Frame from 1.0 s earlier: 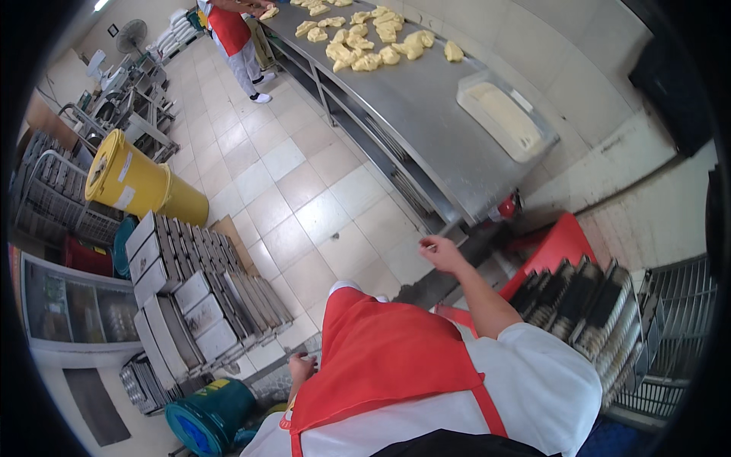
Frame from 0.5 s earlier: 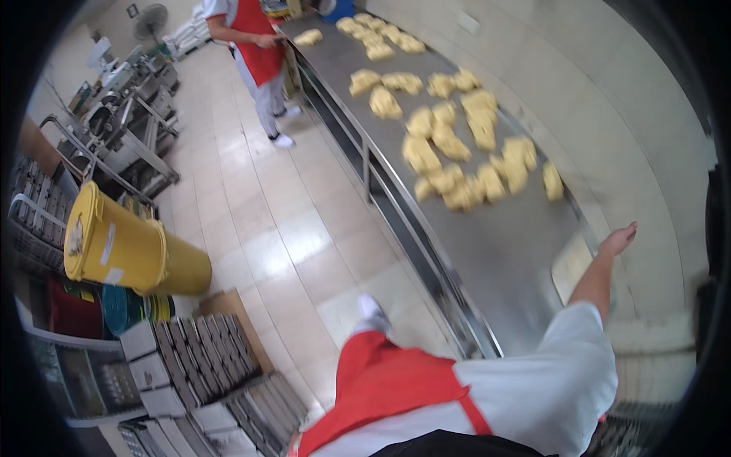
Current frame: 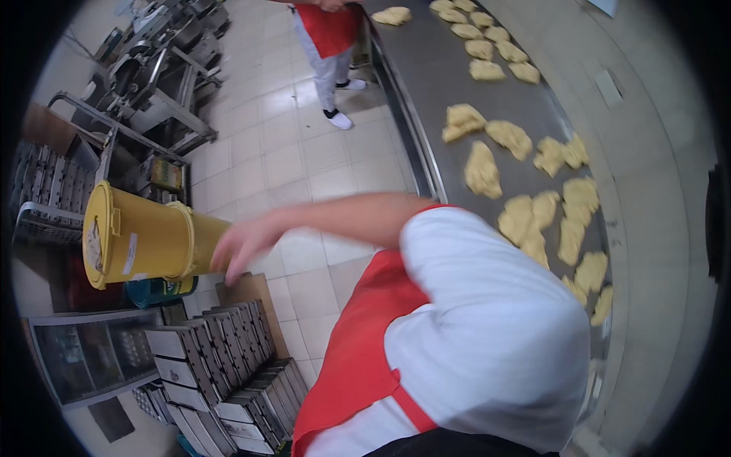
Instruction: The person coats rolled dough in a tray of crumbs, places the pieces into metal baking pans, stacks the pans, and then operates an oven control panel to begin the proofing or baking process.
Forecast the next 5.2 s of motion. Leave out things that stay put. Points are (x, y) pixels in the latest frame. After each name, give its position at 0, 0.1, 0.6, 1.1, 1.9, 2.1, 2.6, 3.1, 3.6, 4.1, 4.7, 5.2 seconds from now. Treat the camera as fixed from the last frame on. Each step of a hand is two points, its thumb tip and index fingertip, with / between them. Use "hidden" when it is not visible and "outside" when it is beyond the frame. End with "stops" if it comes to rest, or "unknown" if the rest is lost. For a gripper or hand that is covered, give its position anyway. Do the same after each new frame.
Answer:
clear plastic tray of crumbs: (575, 398) (575, 398) (575, 398) (575, 398) (575, 398) (575, 398) (574, 400) (553, 413) (541, 395) stops
left hand: (257, 316)/(256, 312) (269, 301)/(268, 299) (247, 183)/(248, 181) (323, 77)/(326, 83) (600, 260)/(599, 259) (589, 327)/(586, 326) (582, 373)/(578, 364) (520, 417)/(518, 412) (469, 437)/(468, 426) (296, 406)/(280, 392) (285, 384)/(271, 380) (255, 306)/(244, 302)
right hand: (247, 265)/(231, 253) (374, 98)/(376, 87) (515, 91)/(522, 97) outside (279, 390)/(278, 390) (313, 406)/(311, 407) (389, 455)/(387, 453) outside (510, 456)/(515, 450) (432, 437)/(437, 430) (360, 332)/(361, 320) (362, 242)/(372, 232)

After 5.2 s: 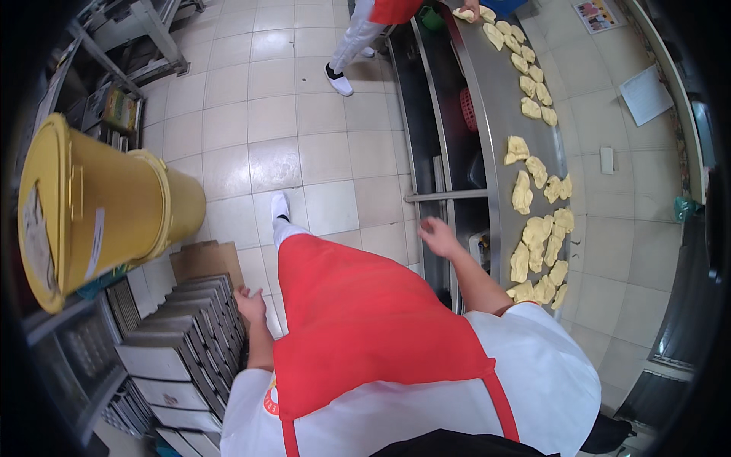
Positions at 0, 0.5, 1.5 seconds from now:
left hand: (259, 290)/(241, 286) (263, 137)/(257, 122) (418, 74)/(417, 78)
right hand: (419, 232)/(423, 222) (427, 215)/(431, 214) (341, 261)/(336, 269)

